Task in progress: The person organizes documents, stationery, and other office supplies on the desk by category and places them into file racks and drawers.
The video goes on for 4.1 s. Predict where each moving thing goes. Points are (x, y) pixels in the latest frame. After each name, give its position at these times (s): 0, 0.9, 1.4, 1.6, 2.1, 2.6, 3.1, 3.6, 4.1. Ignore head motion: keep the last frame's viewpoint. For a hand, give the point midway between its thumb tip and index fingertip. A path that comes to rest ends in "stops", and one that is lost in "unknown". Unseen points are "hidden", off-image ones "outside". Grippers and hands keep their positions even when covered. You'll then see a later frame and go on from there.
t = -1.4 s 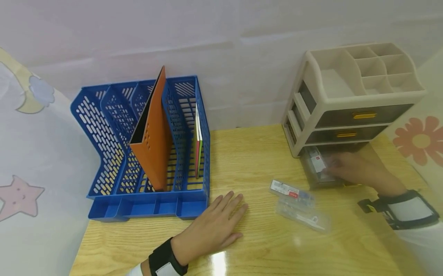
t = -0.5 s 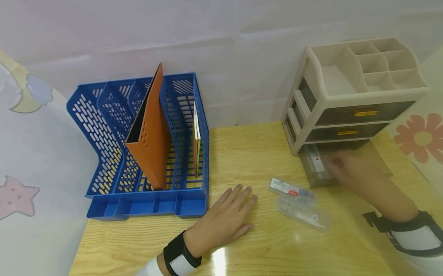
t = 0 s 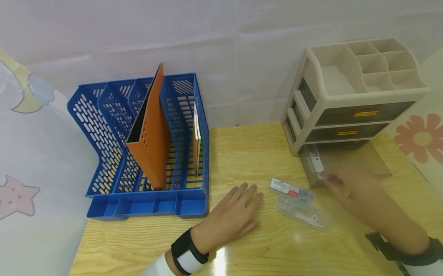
clear plastic compass case: (303, 214) (302, 212) (298, 212) (291, 203) (286, 193) (285, 193) (306, 178) (331, 168) (341, 163)
left hand: (266, 211) (276, 203) (274, 198) (274, 195) (270, 185) (269, 182) (264, 185) (252, 193) (247, 201)
right hand: (330, 182) (312, 214) (307, 213) (303, 207) (294, 198) (295, 201) (320, 190) (345, 178) (353, 170)

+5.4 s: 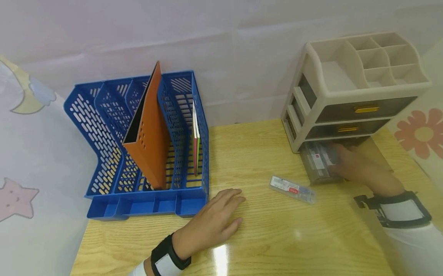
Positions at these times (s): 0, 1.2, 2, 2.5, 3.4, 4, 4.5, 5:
clear plastic case with red and white label: (293, 189) (293, 189) (284, 188) (282, 184) (281, 157) (277, 149) (277, 149) (283, 150)
left hand: (248, 211) (258, 194) (265, 187) (269, 183) (267, 164) (267, 163) (265, 162) (247, 151)
right hand: (336, 154) (300, 184) (289, 188) (283, 184) (292, 154) (282, 144) (284, 143) (295, 142)

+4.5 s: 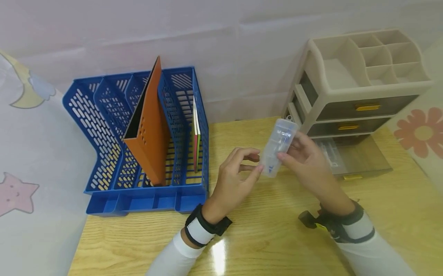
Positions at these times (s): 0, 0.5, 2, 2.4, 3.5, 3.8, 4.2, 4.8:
clear plastic case with red and white label: (278, 147) (284, 147) (363, 158) (359, 153) (344, 156) stops
left hand: (266, 159) (248, 149) (259, 191) (258, 199) (258, 207) (255, 203) (252, 205) (251, 213)
right hand: (285, 141) (296, 140) (371, 150) (364, 143) (360, 149) (363, 152) (369, 173) (359, 183)

